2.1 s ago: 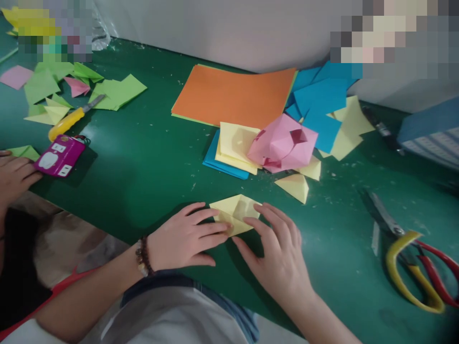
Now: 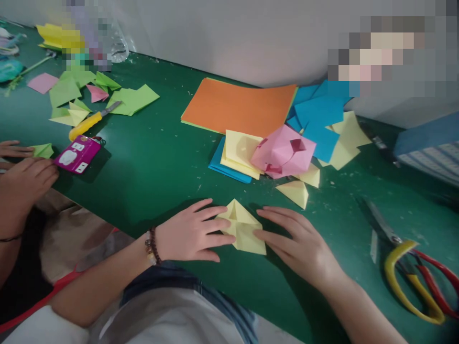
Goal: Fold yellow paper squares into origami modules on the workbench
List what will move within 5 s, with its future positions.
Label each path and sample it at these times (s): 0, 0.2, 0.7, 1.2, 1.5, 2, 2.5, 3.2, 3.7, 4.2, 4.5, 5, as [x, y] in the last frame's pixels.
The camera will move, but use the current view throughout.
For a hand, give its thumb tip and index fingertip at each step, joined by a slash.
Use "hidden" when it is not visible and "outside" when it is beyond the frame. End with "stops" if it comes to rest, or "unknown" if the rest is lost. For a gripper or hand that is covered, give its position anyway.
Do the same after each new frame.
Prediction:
left hand: [221, 258]/[231, 239] [222, 255]/[229, 229] [220, 257]/[230, 238] [220, 257]/[236, 240] [220, 258]/[233, 239] [220, 256]/[232, 242] [221, 257]/[231, 241] [221, 258]/[237, 229] [222, 256]/[237, 239] [223, 257]/[235, 243] [221, 255]/[233, 244] [221, 258]/[225, 246]
right hand: [268, 233]/[255, 231] [263, 242]/[253, 239] [257, 230]/[252, 227] [254, 229]/[250, 230] [256, 227]/[248, 228] [254, 227]/[248, 228] [253, 227]/[248, 228] [247, 233]/[247, 234] [249, 256]/[248, 249] [258, 261]/[260, 260] [266, 262]/[273, 264] [260, 235]/[252, 222]

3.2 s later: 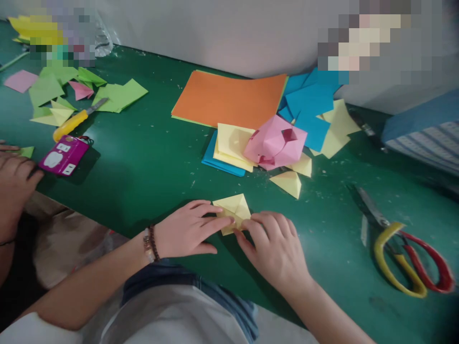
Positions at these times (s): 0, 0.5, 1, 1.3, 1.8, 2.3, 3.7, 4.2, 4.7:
pale yellow folded origami paper: [234, 212] [236, 212] [235, 211] [235, 213] [234, 216] [234, 214] [255, 194] stops
left hand: [218, 252]/[232, 222] [219, 250]/[233, 233] [219, 251]/[231, 237] [218, 249]/[229, 237] [218, 252]/[222, 240] [224, 217]/[229, 192] [238, 201]/[245, 191] [243, 203]/[237, 187] [240, 191]/[247, 186]
right hand: [242, 226]/[243, 227] [245, 249]/[244, 242] [254, 252]/[256, 251] [262, 252]/[268, 254] [255, 227]/[247, 214] [242, 211]/[242, 200] [272, 199]/[273, 178] [271, 192]/[281, 177] [272, 197]/[269, 183]

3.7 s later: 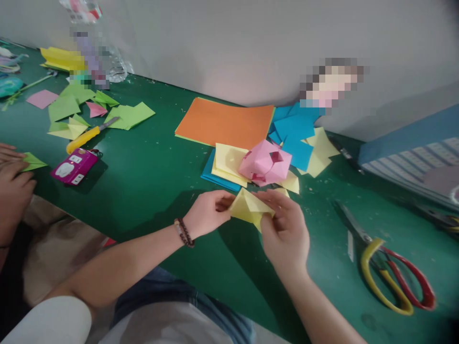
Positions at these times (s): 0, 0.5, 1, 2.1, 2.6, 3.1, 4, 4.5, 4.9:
pale yellow folded origami paper: [249, 207] [247, 208] [245, 206] [239, 207] [242, 210] [240, 209] [240, 213] [248, 219] [250, 230]
left hand: [234, 214]/[240, 205] [238, 216]/[233, 201] [236, 205]/[242, 200] [245, 202]/[244, 200] [244, 200]/[253, 205] [248, 205]/[247, 211] [240, 195]/[237, 201] [242, 206]/[237, 210] [243, 215]/[243, 218]
right hand: [265, 213]/[264, 194] [263, 206]/[271, 193] [263, 211]/[260, 198] [254, 215]/[250, 210] [252, 217]/[246, 211] [257, 219]/[245, 210] [248, 225]/[250, 204] [258, 224]/[256, 208] [266, 219]/[253, 214]

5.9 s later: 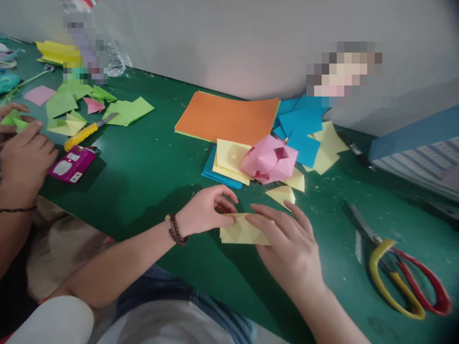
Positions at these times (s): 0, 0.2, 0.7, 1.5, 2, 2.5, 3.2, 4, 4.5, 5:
pale yellow folded origami paper: [242, 229] [242, 224] [245, 216] [252, 233] [253, 233] [246, 222] [246, 213] [245, 216] [244, 215] [242, 219]
left hand: [234, 223]/[236, 205] [235, 219]/[238, 200] [242, 217]/[247, 197] [245, 220]/[252, 209] [241, 215]/[250, 217] [232, 211]/[234, 208] [232, 208]/[228, 205] [239, 208]/[232, 202] [234, 206]/[232, 202] [242, 212]/[243, 211]
right hand: [268, 227]/[248, 221] [263, 225]/[248, 222] [257, 217]/[250, 212] [256, 219]/[254, 216] [254, 219]/[252, 217] [270, 212]/[266, 196] [251, 210]/[260, 189] [260, 209]/[256, 205] [253, 211]/[252, 204] [256, 213]/[251, 214]

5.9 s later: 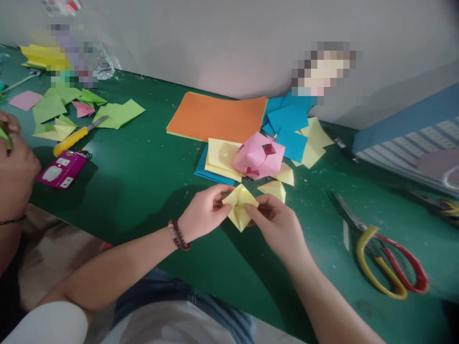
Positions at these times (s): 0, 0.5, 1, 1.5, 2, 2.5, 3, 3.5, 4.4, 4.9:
pale yellow folded origami paper: [240, 206] [240, 211] [237, 218] [231, 221] [228, 212] [230, 209] [227, 206] [229, 205] [236, 205] [236, 221]
left hand: [234, 206]/[239, 192] [233, 200]/[244, 196] [235, 211]/[233, 209] [229, 211]/[233, 208] [232, 210]/[233, 198] [229, 214]/[236, 202] [224, 207]/[234, 203] [227, 206]/[237, 193] [236, 206]/[236, 194] [235, 205]/[235, 210]
right hand: [244, 204]/[251, 207] [244, 206]/[251, 211] [239, 210]/[244, 212] [239, 213]/[241, 211] [243, 213]/[238, 210] [241, 209]/[242, 212] [239, 210]/[240, 215] [244, 209]/[244, 215] [245, 210]/[246, 215] [243, 210]/[242, 213]

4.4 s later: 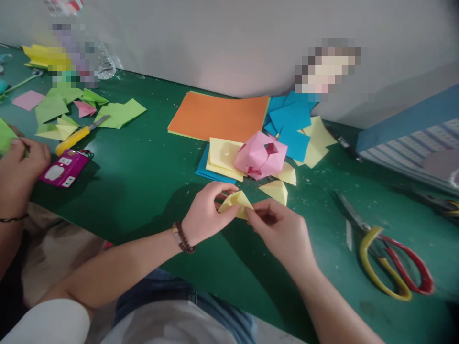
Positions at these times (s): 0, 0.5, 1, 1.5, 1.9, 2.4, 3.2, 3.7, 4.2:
pale yellow folded origami paper: [237, 204] [237, 221] [229, 213] [229, 205] [242, 199] [241, 199] [243, 199] [237, 198] [236, 198]
left hand: [238, 206]/[238, 193] [236, 205]/[236, 210] [229, 210]/[235, 207] [241, 209]/[238, 201] [240, 208]/[235, 181] [242, 211]/[233, 178] [241, 203]/[238, 181] [234, 191]/[231, 182] [235, 196]/[229, 182]
right hand: [246, 210]/[248, 215] [244, 210]/[244, 212] [240, 211]/[238, 209] [244, 208]/[239, 209] [260, 208]/[256, 205] [261, 209]/[262, 191] [258, 206]/[260, 200] [248, 207]/[249, 200] [246, 207]/[246, 203]

